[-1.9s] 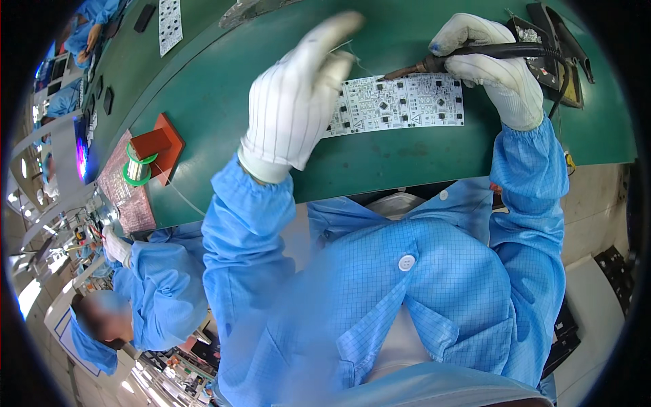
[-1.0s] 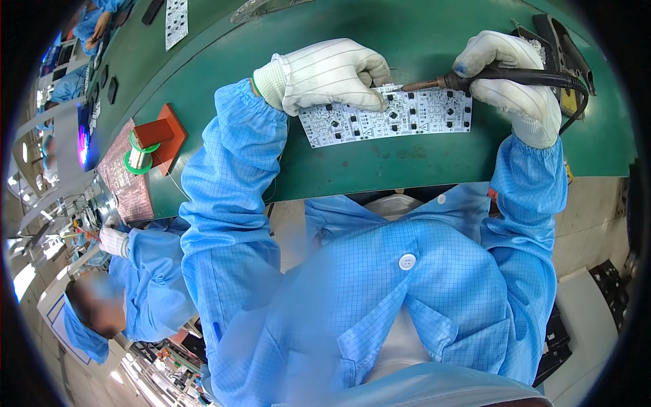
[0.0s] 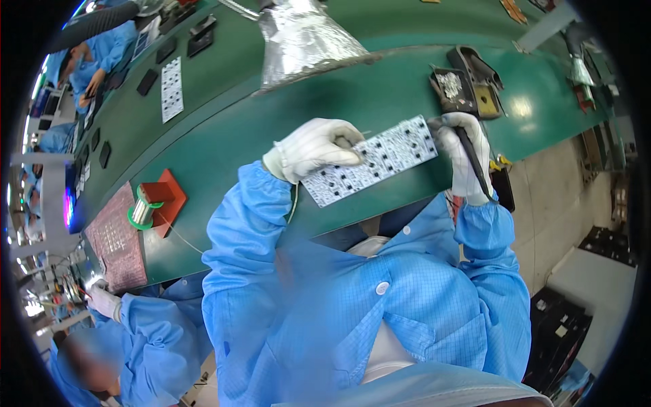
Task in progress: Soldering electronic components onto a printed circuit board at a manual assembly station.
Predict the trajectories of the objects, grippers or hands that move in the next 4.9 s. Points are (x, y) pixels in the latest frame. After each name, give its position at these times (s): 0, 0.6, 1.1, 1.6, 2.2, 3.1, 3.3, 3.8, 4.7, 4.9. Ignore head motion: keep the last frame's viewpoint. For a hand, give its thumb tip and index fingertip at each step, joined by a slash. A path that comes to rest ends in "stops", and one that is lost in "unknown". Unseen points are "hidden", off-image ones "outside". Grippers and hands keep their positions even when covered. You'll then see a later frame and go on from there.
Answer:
soldering iron: (460, 137) (555, 49) (412, 8) outside outside (476, 113) (476, 111) (460, 96) (462, 124) (460, 128)
solder wire: (364, 133) (342, 105) (356, 112) (359, 111) (363, 109) hidden hidden (363, 136) (389, 142) (392, 143)
white circuit board panel: (370, 161) (493, 82) (360, 6) hidden hidden hidden hidden hidden hidden hidden
white circuit board panel: hidden outside outside outside outside (381, 144) (367, 145) (359, 145) (353, 165) (353, 165)
left hand: (362, 162)/(358, 144) (354, 113)/(336, 94) (349, 117)/(339, 117) (347, 115)/(342, 117) (347, 113)/(343, 114) (380, 171)/(363, 156) (363, 170)/(344, 149) (355, 144)/(353, 134) (380, 151)/(379, 142) (381, 154)/(380, 146)
right hand: (442, 129)/(443, 118) (551, 60)/(548, 42) (387, 4)/outside outside outside (460, 108)/(469, 96) (462, 106)/(469, 96) (455, 99)/(457, 85) (464, 125)/(458, 115) (462, 128)/(456, 117)

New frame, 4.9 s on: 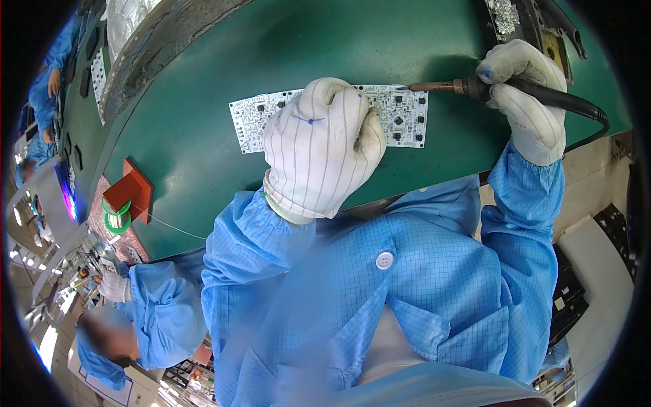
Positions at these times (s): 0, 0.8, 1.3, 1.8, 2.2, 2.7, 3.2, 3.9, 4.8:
soldering iron: (495, 91) (494, 89) (525, 112) (519, 110) (512, 108) (563, 98) (553, 100) (466, 175) (548, 85)
solder wire: (378, 100) (385, 101) (421, 99) (420, 100) (396, 98) (372, 83) (341, 68) (381, 113) (283, 94)
white circuit board panel: (328, 114) (328, 114) (328, 114) (328, 114) (328, 114) (330, 99) stops
left hand: (361, 116)/(356, 108) (369, 116)/(366, 104) (400, 114)/(401, 106) (402, 112)/(398, 107) (383, 108)/(377, 102) (376, 137)/(351, 100) (325, 91)/(325, 83) (364, 118)/(350, 122) (267, 106)/(262, 102)
right hand: (499, 94)/(491, 71) (498, 92)/(489, 74) (529, 115)/(521, 94) (524, 115)/(518, 97) (515, 114)/(508, 94) (555, 107)/(567, 99) (551, 105)/(561, 102) (452, 174)/(463, 160) (535, 85)/(543, 73)

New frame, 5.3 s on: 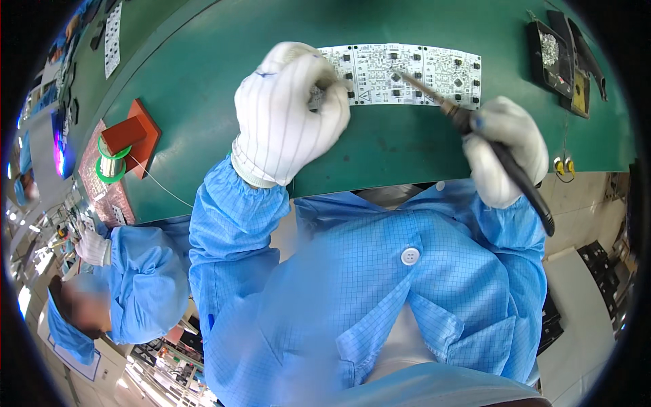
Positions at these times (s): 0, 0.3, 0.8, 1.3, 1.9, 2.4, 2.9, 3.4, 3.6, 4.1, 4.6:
soldering iron: (478, 132) (464, 151) (466, 155) (497, 150) (543, 143) (521, 130) (497, 114) (551, 106) (566, 103) (435, 157) (430, 154)
solder wire: (348, 78) (366, 97) (370, 98) (370, 64) (317, 33) (357, 62) (335, 52) (333, 47) (334, 52) (355, 90) (357, 87)
white circuit board panel: (387, 74) (395, 77) (395, 77) (395, 77) (434, 81) (460, 83) (429, 70) stops
left hand: (331, 84)/(324, 82) (346, 106)/(340, 100) (348, 107)/(345, 102) (351, 75)/(343, 71) (328, 58)/(299, 71) (358, 80)/(330, 83) (316, 62)/(310, 62) (316, 61)/(305, 68) (318, 63)/(305, 67) (336, 96)/(329, 88) (339, 92)/(332, 90)
right hand: (464, 140)/(477, 119) (454, 155)/(461, 136) (455, 160)/(464, 142) (480, 155)/(494, 136) (531, 145)/(549, 133) (508, 133)/(524, 119) (482, 117)/(499, 102) (549, 115)/(556, 104) (559, 106)/(569, 102) (425, 151)/(431, 143) (420, 148)/(425, 140)

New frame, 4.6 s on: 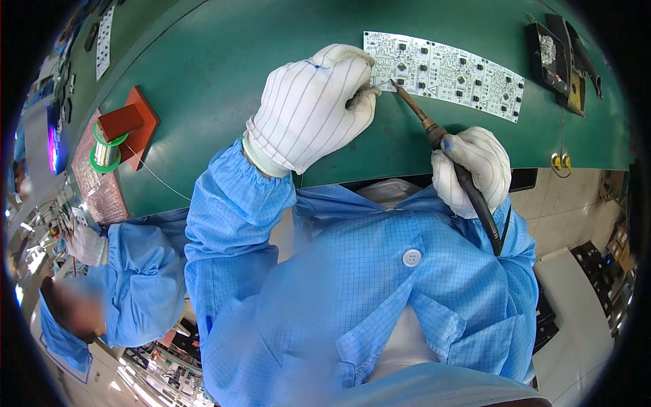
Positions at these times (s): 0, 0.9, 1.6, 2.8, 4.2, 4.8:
soldering iron: (451, 156) (464, 161) (534, 101) hidden (555, 104) (558, 105)
solder wire: (380, 85) (374, 74) (349, 21) outside outside outside
white circuit board panel: (448, 72) (448, 72) (453, 73) (462, 47) (458, 46) (454, 41)
left hand: (361, 89)/(355, 86) (364, 81)/(356, 73) (367, 68)/(349, 56) (352, 41)/(327, 37) (366, 49)/(339, 28) (358, 56)/(330, 31)
right hand: (439, 150)/(448, 142) (454, 156)/(463, 149) (531, 97)/(537, 87) unknown

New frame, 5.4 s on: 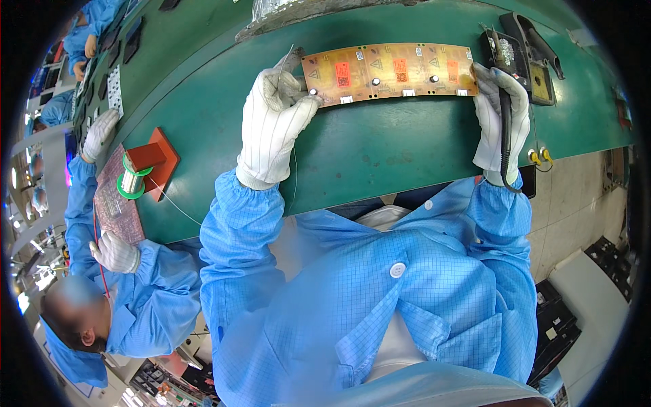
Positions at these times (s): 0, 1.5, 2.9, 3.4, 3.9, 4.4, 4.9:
soldering iron: (503, 95) (504, 94) (505, 96) (505, 96) (519, 112) (505, 133) (483, 107)
solder wire: (289, 53) (275, 55) (280, 55) (278, 55) (274, 49) (273, 47) (301, 55)
white circuit board panel: (391, 71) (391, 69) (394, 70) (394, 72) (393, 85) (365, 91) (380, 88)
left hand: (318, 98)/(298, 80) (301, 82)/(292, 89) (311, 87)/(294, 86) (304, 79)/(296, 88) (276, 67)/(289, 66) (271, 68)/(287, 61) (292, 58)/(307, 62)
right hand: (481, 96)/(494, 71) (485, 90)/(496, 69) (484, 92)/(498, 74) (486, 92)/(501, 73) (505, 137)/(519, 102) (485, 162)/(507, 121) (466, 94)/(480, 82)

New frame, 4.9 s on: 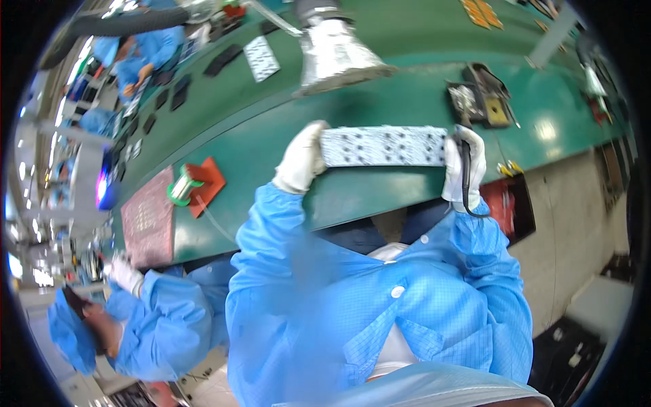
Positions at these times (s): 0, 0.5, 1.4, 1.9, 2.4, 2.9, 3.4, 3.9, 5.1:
soldering iron: (464, 148) (434, 141) (437, 145) (499, 129) (500, 26) (489, 31) (526, 45) (587, 85) (464, 130)
solder wire: (324, 120) (309, 139) (307, 47) (305, 51) (303, 56) (300, 61) (304, 59) (304, 54) (389, 158)
white circuit board panel: (384, 147) (373, 160) (335, 75) (315, 39) (315, 39) (315, 39) (315, 39) (315, 39) hidden
white circuit board panel: (489, 12) (489, 12) (489, 12) (489, 12) (480, 3) (477, 4) (480, 8) (518, 78) (373, 145)
left hand: (317, 122)/(329, 126) (314, 159)/(324, 158) (306, 56)/(306, 56) (287, 72)/(292, 72) (280, 79)/(290, 76) (306, 77)/(305, 71) (310, 75)/(307, 72) (311, 70)/(306, 64) (380, 164)/(378, 160)
right hand: (449, 140)/(458, 127) (426, 141)/(425, 133) (429, 144)/(429, 138) (484, 120)/(488, 105) (488, 20)/(490, 16) (483, 19)/(488, 16) (494, 7)/outside (565, 91)/(566, 65) (450, 129)/(461, 117)

